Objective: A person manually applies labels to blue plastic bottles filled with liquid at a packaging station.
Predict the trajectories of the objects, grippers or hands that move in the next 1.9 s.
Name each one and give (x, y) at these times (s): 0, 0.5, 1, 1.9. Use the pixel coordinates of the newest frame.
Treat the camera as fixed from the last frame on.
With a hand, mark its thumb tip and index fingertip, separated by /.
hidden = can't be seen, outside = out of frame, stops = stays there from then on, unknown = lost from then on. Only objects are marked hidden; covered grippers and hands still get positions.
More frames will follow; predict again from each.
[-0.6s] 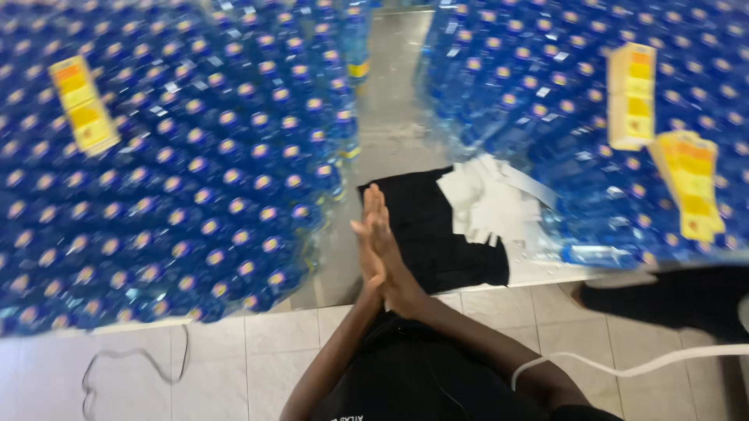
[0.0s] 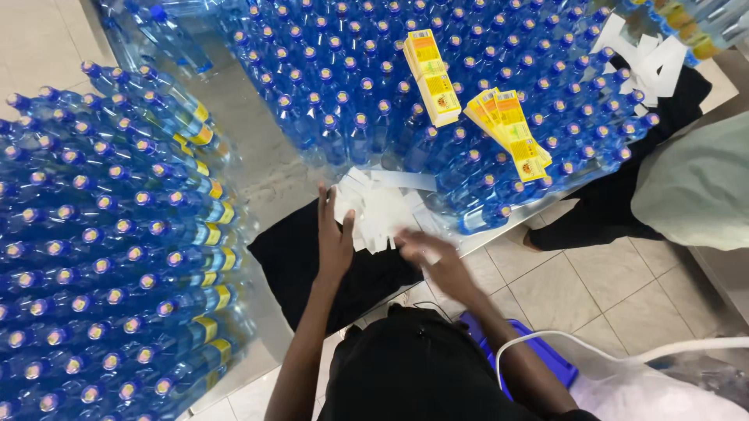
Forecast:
blue plastic bottle: (334, 140) (330, 140) (285, 203) (338, 284)
yellow label with white backing: (518, 138) (521, 133) (562, 168) (346, 254)
left hand: (350, 213)/(331, 186) (345, 143)/(314, 122) (274, 197)/(240, 193) (291, 255)/(310, 244)
right hand: (410, 251)/(398, 235) (527, 177)/(518, 166) (556, 172)/(555, 162) (390, 265)/(389, 259)

